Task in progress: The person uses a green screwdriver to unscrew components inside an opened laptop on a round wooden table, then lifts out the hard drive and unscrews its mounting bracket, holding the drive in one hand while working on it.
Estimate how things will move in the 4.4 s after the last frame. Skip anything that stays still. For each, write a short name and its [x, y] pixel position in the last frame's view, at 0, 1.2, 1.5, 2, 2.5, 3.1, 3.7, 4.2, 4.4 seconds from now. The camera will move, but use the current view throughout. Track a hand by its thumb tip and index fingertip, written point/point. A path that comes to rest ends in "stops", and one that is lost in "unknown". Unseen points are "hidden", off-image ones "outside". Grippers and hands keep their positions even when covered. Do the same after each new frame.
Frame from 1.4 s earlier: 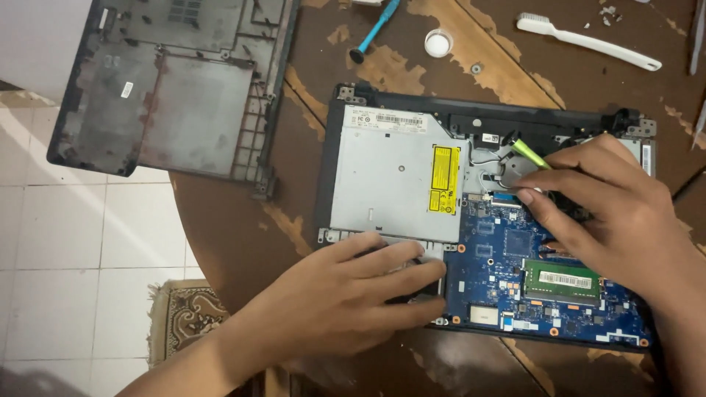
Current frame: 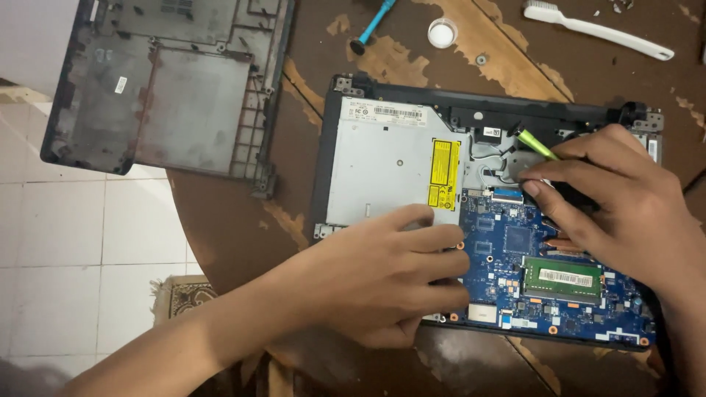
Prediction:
green screwdriver: [549, 154] [554, 157] [564, 151] [548, 146] [619, 118] [679, 120] [617, 137] [627, 135] [630, 129]
hard drive with metal bracket: hidden hidden [347, 301] [507, 172] [539, 102] [558, 117] [547, 119] [553, 116] [557, 115]
left hand: [424, 318]/[448, 297] [434, 327]/[445, 297] [378, 336]/[361, 298] [516, 119]/[531, 54] [568, 71]/[552, 62] [590, 62]/[582, 48] [566, 47]/[566, 26] [573, 39]/[576, 12] [567, 43]/[583, 4]
right hand: [534, 190]/[526, 170] [537, 191]/[525, 168] [543, 192]/[532, 170] [543, 194]/[518, 206] [582, 155]/[570, 142] [598, 175]/[622, 130] [557, 199]/[581, 168] [576, 180]/[590, 158] [582, 180]/[595, 150]

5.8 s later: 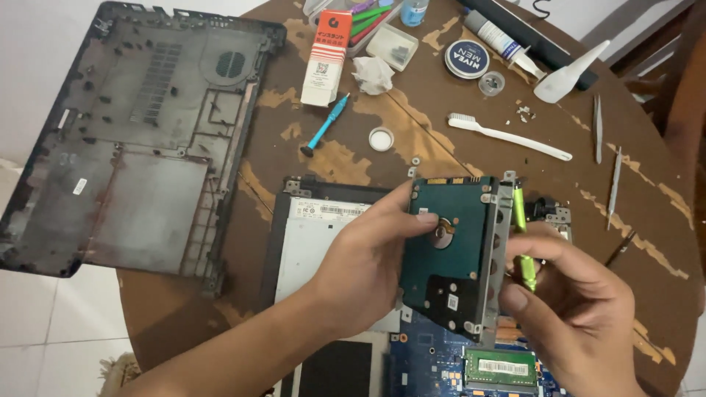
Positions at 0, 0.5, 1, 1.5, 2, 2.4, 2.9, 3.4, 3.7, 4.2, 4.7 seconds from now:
green screwdriver: [523, 235] [530, 235] [530, 225] [524, 223] [523, 223] [528, 236] [543, 237] [585, 245] [539, 235] [540, 235] [558, 246]
hard drive with metal bracket: [452, 254] [454, 253] [461, 243] [454, 246] [453, 247] [462, 249] [460, 266] [463, 277] [452, 287] [467, 292] [477, 307]
left hand: [429, 215]/[460, 187] [434, 214]/[461, 184] [454, 231]/[459, 181] [452, 234]/[447, 187] [448, 228]/[448, 183] [454, 237]/[459, 191] [469, 284]/[467, 214] [469, 278]/[465, 212] [462, 291]/[470, 221] [484, 297]/[483, 229] [519, 369]/[499, 257]
right hand: [506, 284]/[499, 250] [509, 284]/[503, 250] [521, 276]/[514, 240] [516, 276]/[507, 238] [510, 283]/[508, 239] [497, 280]/[500, 237] [493, 275]/[503, 248] [506, 286]/[535, 247] [442, 357]/[502, 227] [437, 354]/[498, 228] [440, 365]/[524, 244]

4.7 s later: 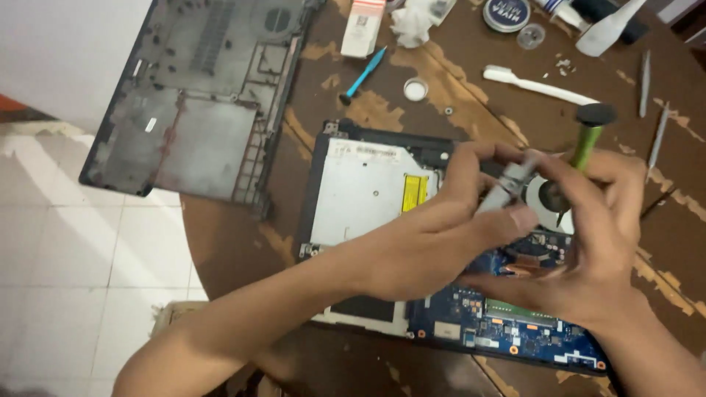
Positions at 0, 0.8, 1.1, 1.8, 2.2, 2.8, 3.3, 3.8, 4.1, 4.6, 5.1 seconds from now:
green screwdriver: [580, 158] [579, 163] [578, 163] [576, 168] [591, 182] [667, 174] [605, 189] [602, 199] [585, 221] [580, 221] [572, 212]
hard drive with metal bracket: [496, 207] [358, 294] [357, 296] [358, 290] [459, 204] [471, 215] [478, 250] [480, 245] stops
left hand: [527, 209]/[521, 163] [380, 337]/[402, 291] [385, 340]/[397, 298] [387, 339]/[386, 269] [453, 157]/[463, 148] [465, 162]/[502, 163] [477, 185]/[517, 196] [476, 181]/[506, 194] [475, 183]/[502, 194] [470, 176]/[507, 192] [472, 174]/[496, 179]
right hand: [459, 278]/[547, 154] [490, 259]/[533, 164] [488, 260]/[530, 164] [490, 247]/[529, 171] [497, 247]/[541, 187] [623, 191]/[620, 172] [559, 205]/[693, 153] [518, 192]/[591, 204] [516, 218]/[509, 208] [517, 209]/[518, 203] [523, 206]/[527, 196]

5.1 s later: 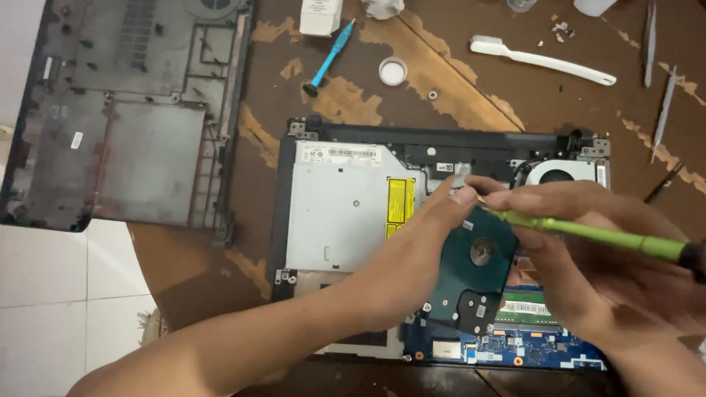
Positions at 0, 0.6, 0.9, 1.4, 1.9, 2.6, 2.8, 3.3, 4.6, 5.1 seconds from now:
green screwdriver: [590, 233] [603, 203] [598, 207] [596, 193] [610, 200] [613, 172] [616, 166] [639, 140] [612, 155] [605, 169]
hard drive with metal bracket: [472, 267] [474, 274] [473, 274] [469, 278] [470, 278] [471, 271] [469, 269] [463, 251] [467, 242] [461, 252]
left hand: [465, 188]/[491, 182] [465, 187]/[512, 198] [463, 182]/[523, 188] [457, 185]/[534, 233] [462, 210]/[520, 215] [478, 236]/[502, 193] [471, 233]/[470, 186] [463, 238]/[487, 182] [449, 219]/[472, 173] [454, 229]/[500, 157]
right hand: [527, 222]/[534, 214] [523, 204]/[631, 191] [532, 210]/outside [525, 214]/outside [518, 221]/outside [529, 198]/outside [539, 196]/outside [551, 201]/[600, 128] [462, 325]/[595, 114] [462, 345]/[597, 127]

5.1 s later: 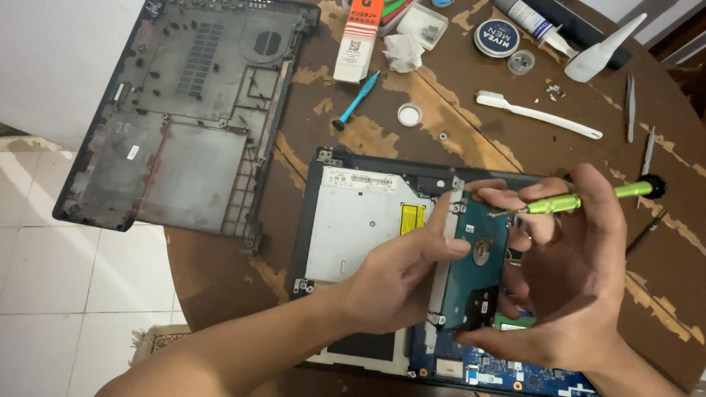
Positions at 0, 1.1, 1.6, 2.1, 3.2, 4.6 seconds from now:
green screwdriver: [587, 198] [661, 226] [641, 243] [640, 253] [621, 287] [622, 271]
hard drive with metal bracket: [470, 262] [488, 251] [482, 249] [477, 244] [467, 238] [466, 240]
left hand: [466, 241]/[504, 187] [516, 277]/[505, 206] [508, 277]/[490, 197] [501, 271]/[482, 191] [489, 259]/[469, 185] [489, 260]/[460, 187]
right hand: [469, 347]/[580, 166] [603, 242]/[641, 213] [576, 249]/[596, 227] [559, 248]/[584, 228] [544, 268]/[532, 244] [548, 264]/[566, 228]

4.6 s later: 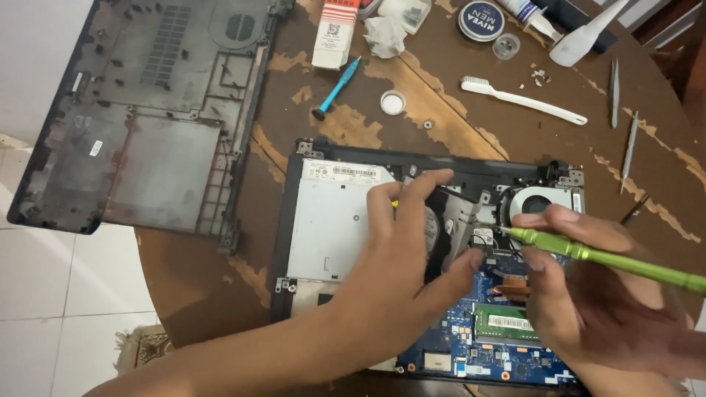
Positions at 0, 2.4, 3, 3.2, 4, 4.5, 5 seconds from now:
green screwdriver: [607, 258] [592, 295] [596, 263] [595, 263] [642, 209] [640, 239] [623, 251]
hard drive with metal bracket: [450, 232] [448, 242] [442, 236] [443, 236] [440, 232] [455, 248] [447, 244]
left hand: [474, 252]/[443, 176] [473, 265]/[445, 188] [466, 255]/[438, 179] [471, 259]/[441, 181] [452, 219]/[475, 201] [476, 230]/[469, 208] [469, 224]/[478, 205]
right hand: [533, 253]/[551, 216] [522, 280]/[532, 246] [531, 238]/[537, 241] [541, 242]/[536, 238] [619, 211]/[623, 204] [596, 229]/[617, 228] [563, 227]/[573, 229]

